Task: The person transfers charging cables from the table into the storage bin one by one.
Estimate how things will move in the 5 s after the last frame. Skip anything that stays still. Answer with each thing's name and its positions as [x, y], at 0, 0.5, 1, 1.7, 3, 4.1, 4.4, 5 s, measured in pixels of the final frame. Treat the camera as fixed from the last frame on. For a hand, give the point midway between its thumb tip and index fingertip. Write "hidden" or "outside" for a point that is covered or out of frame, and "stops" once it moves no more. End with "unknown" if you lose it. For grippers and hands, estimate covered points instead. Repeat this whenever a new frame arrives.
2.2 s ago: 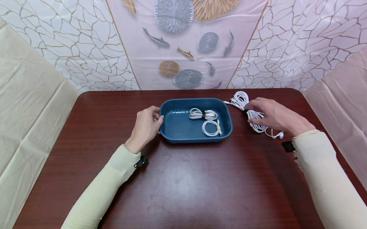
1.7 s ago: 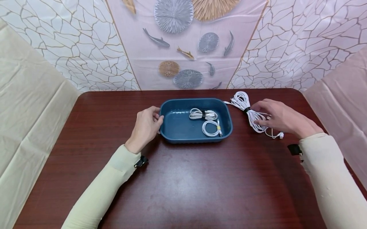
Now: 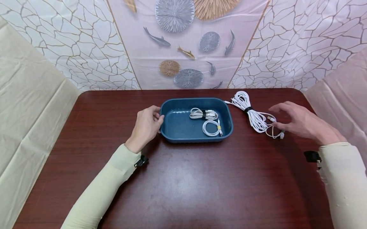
right hand: [274, 118] [276, 119] [277, 121] [276, 125] [272, 128] [280, 125] stops

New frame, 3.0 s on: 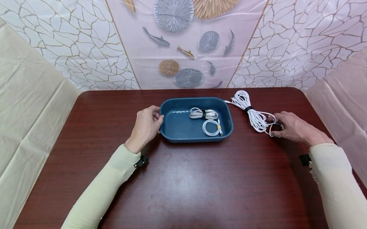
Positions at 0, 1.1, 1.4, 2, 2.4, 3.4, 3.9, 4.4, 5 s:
short white USB cable: [275, 128] [275, 128] [275, 128] [275, 128] [277, 128] [279, 129] [282, 127] [284, 127] [287, 125]
right hand: [273, 128] [281, 124] [281, 123] [283, 123] [284, 123] [286, 122] [288, 120] [290, 120] [293, 118]

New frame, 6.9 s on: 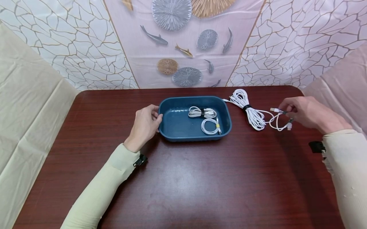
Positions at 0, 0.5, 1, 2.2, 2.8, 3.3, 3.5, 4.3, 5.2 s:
short white USB cable: [281, 120] [278, 119] [275, 117] [269, 117] [267, 116] [264, 115] [263, 115] [259, 114] [255, 113]
right hand: [286, 112] [284, 111] [279, 110] [275, 111] [272, 110] [270, 109] [269, 109] [265, 107] [260, 107]

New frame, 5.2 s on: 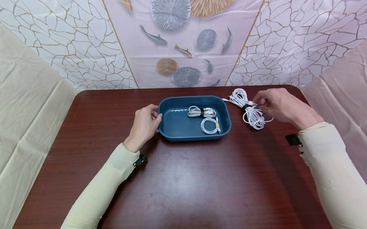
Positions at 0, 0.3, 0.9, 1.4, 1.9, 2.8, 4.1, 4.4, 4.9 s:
short white USB cable: [254, 113] [252, 113] [249, 114] [245, 113] [242, 113] [236, 113] [225, 112] [223, 113] [220, 113]
right hand: [259, 106] [258, 106] [254, 105] [252, 104] [250, 104] [243, 104] [232, 104] [229, 104] [228, 105]

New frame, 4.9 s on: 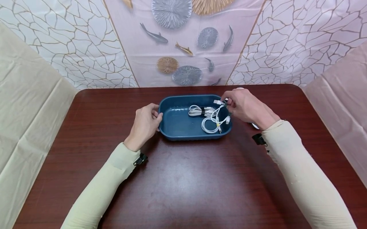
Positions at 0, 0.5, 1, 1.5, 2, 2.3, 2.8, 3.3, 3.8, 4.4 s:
short white USB cable: [221, 113] [217, 113] [214, 114] [211, 114] [207, 115] [204, 116] [201, 118] [197, 120] [195, 121] [193, 123]
right hand: [229, 104] [225, 104] [223, 104] [219, 105] [215, 107] [213, 108] [210, 109] [205, 111] [203, 112] [200, 114]

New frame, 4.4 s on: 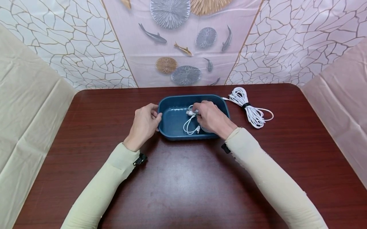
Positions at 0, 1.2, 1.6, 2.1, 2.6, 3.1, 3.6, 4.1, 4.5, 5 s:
right hand: [199, 114] [196, 119] [197, 120] [199, 121] [199, 120] [199, 118] [201, 119] [200, 118] [201, 117] [206, 117]

